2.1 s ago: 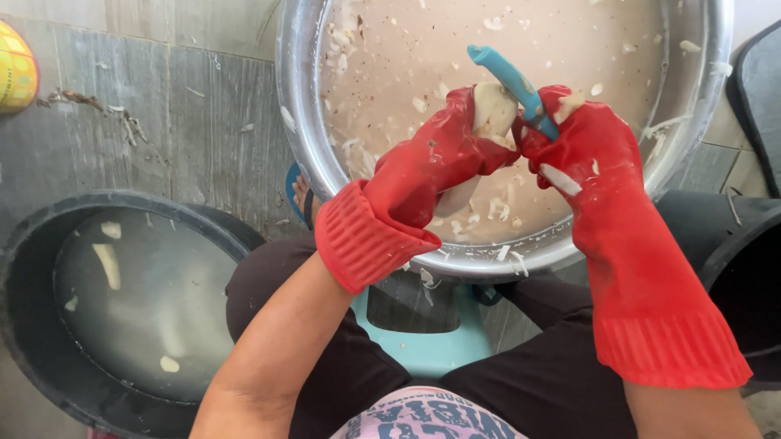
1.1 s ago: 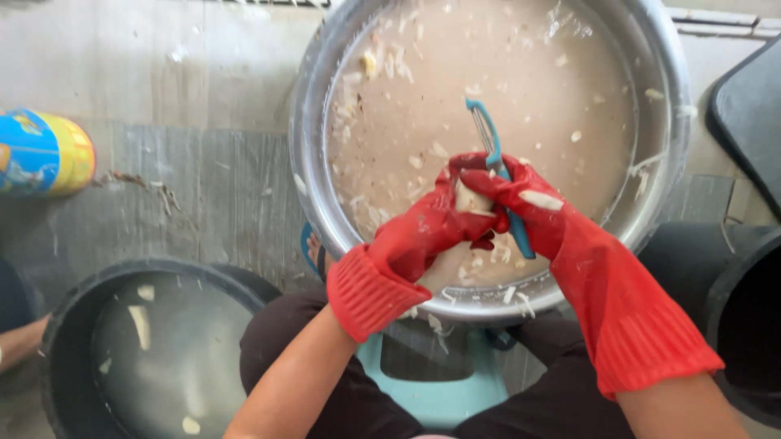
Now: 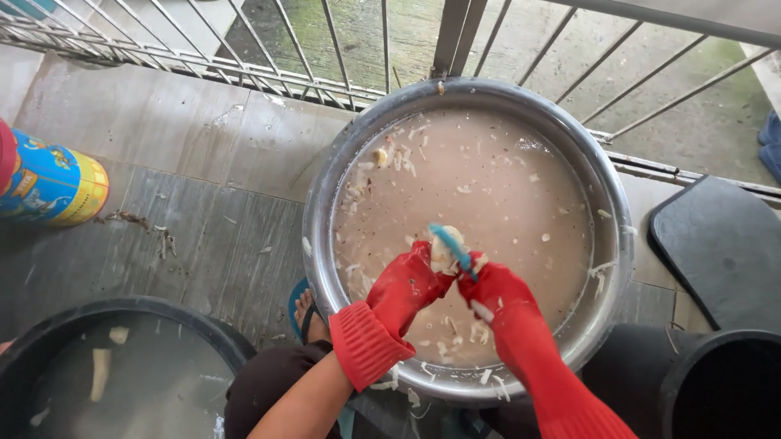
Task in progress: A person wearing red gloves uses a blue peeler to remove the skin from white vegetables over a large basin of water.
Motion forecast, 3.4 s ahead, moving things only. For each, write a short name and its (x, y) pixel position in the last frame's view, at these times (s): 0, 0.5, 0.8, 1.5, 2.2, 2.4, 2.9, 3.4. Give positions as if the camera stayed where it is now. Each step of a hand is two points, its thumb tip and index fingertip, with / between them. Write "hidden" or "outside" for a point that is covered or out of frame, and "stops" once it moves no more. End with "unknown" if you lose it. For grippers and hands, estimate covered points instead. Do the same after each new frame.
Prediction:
blue vegetable peeler: (461, 256) (469, 255) (469, 253) (488, 244) (489, 243) (483, 257) (511, 253) (483, 253)
long curved white root vegetable: (444, 254) (442, 256) (441, 254) (445, 275) (443, 280) (444, 284) (443, 282) (443, 273)
left hand: (448, 276)/(431, 256) (433, 272)/(431, 254) (435, 273)/(429, 254) (472, 270)/(455, 229) (449, 233)/(466, 255) (446, 244)/(464, 267) (442, 236)/(458, 260) (441, 231)/(461, 257)
right hand: (473, 281)/(471, 290) (454, 277)/(464, 283) (461, 276)/(467, 288) (484, 262)/(478, 268) (475, 274)/(479, 278) (474, 278)/(477, 284) (490, 257)/(497, 255) (477, 283)/(476, 279)

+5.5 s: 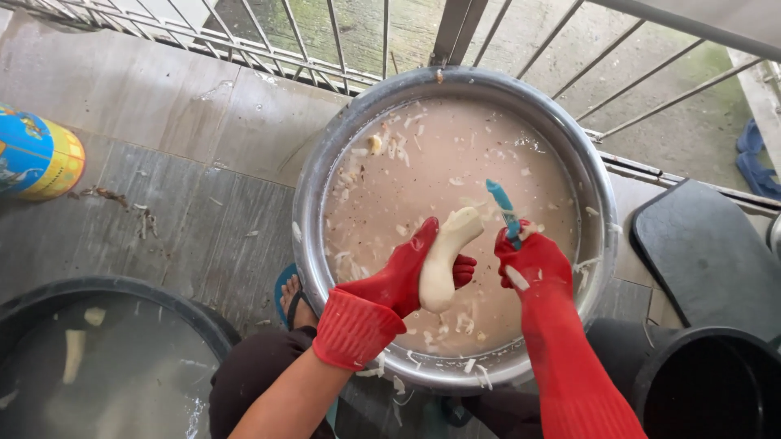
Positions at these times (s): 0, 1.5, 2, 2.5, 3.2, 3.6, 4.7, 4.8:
blue vegetable peeler: (511, 227) (482, 251) (477, 244) (483, 264) (502, 250) (481, 252) (484, 250) (495, 242)
long curved white root vegetable: (442, 257) (440, 243) (446, 244) (439, 243) (447, 233) (454, 233) (462, 258) (461, 261)
left hand: (426, 215)/(463, 250) (434, 221)/(459, 238) (428, 219)/(453, 234) (468, 235)/(494, 248) (439, 209)/(461, 222) (444, 210)/(470, 203) (478, 239)/(489, 254) (477, 247)/(484, 258)
right hand: (486, 253)/(499, 258) (477, 280)/(491, 277) (484, 276)/(494, 272) (482, 304)/(489, 287) (491, 283)/(505, 261) (472, 311)/(478, 301) (493, 303)/(498, 287) (494, 294)/(497, 277)

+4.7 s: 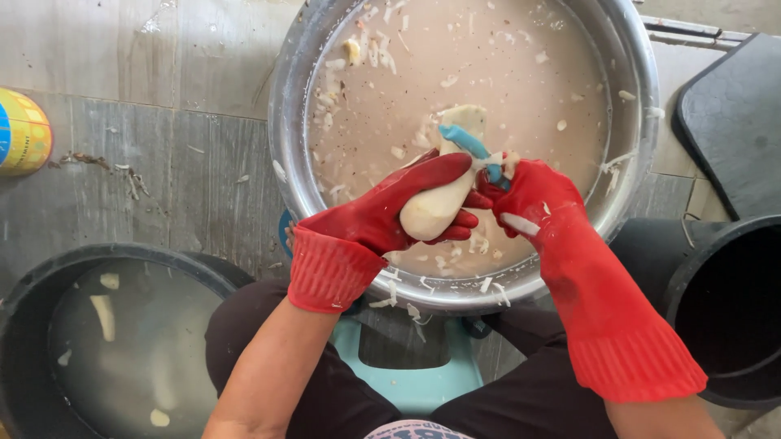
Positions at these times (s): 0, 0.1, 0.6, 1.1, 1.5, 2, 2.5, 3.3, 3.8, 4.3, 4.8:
blue vegetable peeler: (486, 161) (497, 149) (524, 137) (510, 157) (448, 151) (506, 143) (476, 165) (505, 139) (492, 152) (494, 147) (493, 159)
long curved white root vegetable: (449, 178) (448, 181) (452, 176) (437, 164) (491, 174) (440, 178) (436, 194) (446, 213) (449, 194) (455, 153) (459, 167)
left hand: (464, 152)/(482, 168) (464, 162)/(477, 173) (475, 165)/(498, 176) (463, 164)/(475, 168) (487, 197)/(469, 159) (479, 180)/(471, 173) (463, 195)/(459, 211) (484, 226)/(473, 253) (483, 211)/(467, 228) (460, 181)/(435, 140) (446, 180)/(444, 157)
right hand: (499, 220)/(505, 201) (500, 210)/(503, 190) (517, 175)/(515, 186) (526, 203)/(527, 191) (489, 213)/(493, 232) (485, 169)/(507, 178) (488, 223)/(494, 230) (492, 184)/(500, 206) (482, 170)/(480, 201) (481, 173)/(485, 205) (494, 178)/(498, 198)

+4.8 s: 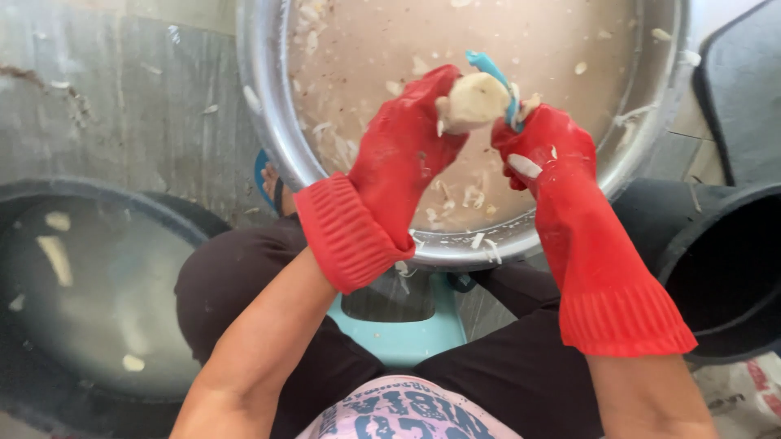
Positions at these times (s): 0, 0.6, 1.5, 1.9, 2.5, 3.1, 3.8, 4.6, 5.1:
blue vegetable peeler: (509, 100) (493, 98) (534, 81) (491, 97) (499, 92) (540, 132) (510, 146) (547, 144) (587, 97)
long curved white root vegetable: (470, 106) (455, 99) (484, 90) (467, 96) (472, 87) (460, 86) (398, 100) (460, 83) (474, 142)
left hand: (453, 121)/(454, 92) (431, 103)/(446, 106) (448, 86)/(454, 100) (461, 114)/(462, 81) (462, 113)/(457, 76) (458, 103)/(453, 77) (448, 98)/(451, 91) (478, 98)/(454, 49) (516, 132)/(519, 102)
right hand: (507, 123)/(508, 148) (502, 130)/(496, 143) (505, 103)/(502, 135) (495, 135)/(495, 152) (488, 161)/(487, 162) (533, 167)/(546, 185) (512, 182)/(512, 190) (534, 169)/(554, 208) (539, 109)/(535, 151)

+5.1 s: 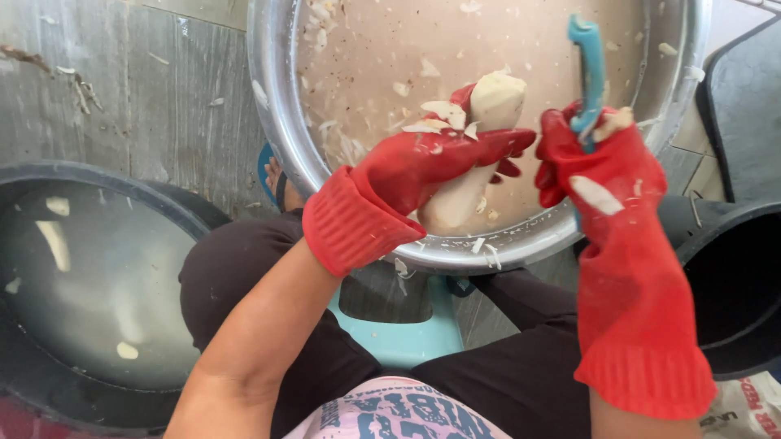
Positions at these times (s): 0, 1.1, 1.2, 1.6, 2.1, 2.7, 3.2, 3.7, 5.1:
blue vegetable peeler: (591, 107) (531, 135) (573, 121) (559, 155) (530, 156) (550, 139) (545, 150) (543, 109) (597, 115)
long curved white root vegetable: (478, 149) (468, 169) (462, 154) (463, 137) (478, 85) (461, 130) (485, 88) (451, 178) (488, 121)
left hand: (521, 140)/(524, 111) (518, 153)/(507, 142) (513, 153)/(505, 141) (504, 141)/(499, 85) (494, 107)/(470, 51) (499, 119)/(493, 63) (492, 107)/(473, 52) (483, 176)/(459, 161) (466, 94)/(475, 80)
right hand: (543, 118)/(539, 160) (519, 159)/(535, 159) (536, 147)/(552, 152) (547, 187)/(569, 206) (508, 181)/(512, 206) (521, 164)/(531, 188) (517, 177)/(524, 196) (517, 127)/(515, 145) (544, 65)/(554, 50)

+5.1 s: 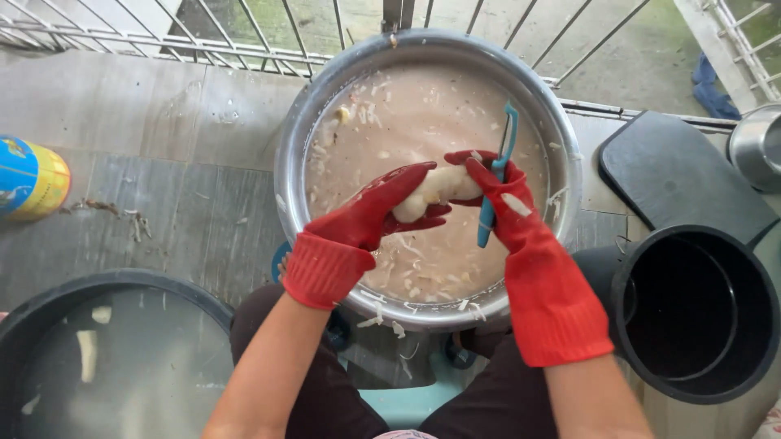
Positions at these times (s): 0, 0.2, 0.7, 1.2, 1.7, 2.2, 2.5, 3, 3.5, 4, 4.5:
blue vegetable peeler: (498, 171) (495, 158) (483, 163) (467, 141) (457, 173) (462, 169) (457, 179) (456, 183) (471, 175) (469, 172) (451, 175)
long curved white root vegetable: (439, 187) (432, 192) (440, 166) (444, 189) (433, 181) (437, 182) (438, 190) (443, 200) (438, 179) (440, 178) (420, 163)
left hand: (423, 172)/(429, 169) (453, 189)/(444, 166) (469, 164)/(453, 142) (467, 183)/(461, 166) (435, 193)/(422, 183) (430, 196)/(436, 174) (418, 199)/(417, 197) (380, 238)/(362, 215) (426, 165)/(415, 184) (432, 191)/(430, 154) (439, 174)/(419, 142)
right hand: (458, 147)/(466, 144) (459, 142)/(460, 134) (469, 171)/(471, 178) (471, 174)/(470, 184) (454, 176)/(468, 197) (463, 168)/(463, 185) (459, 177)/(459, 195) (460, 191)/(464, 210) (466, 184)/(469, 206) (469, 180)/(472, 203) (441, 172)/(455, 194)

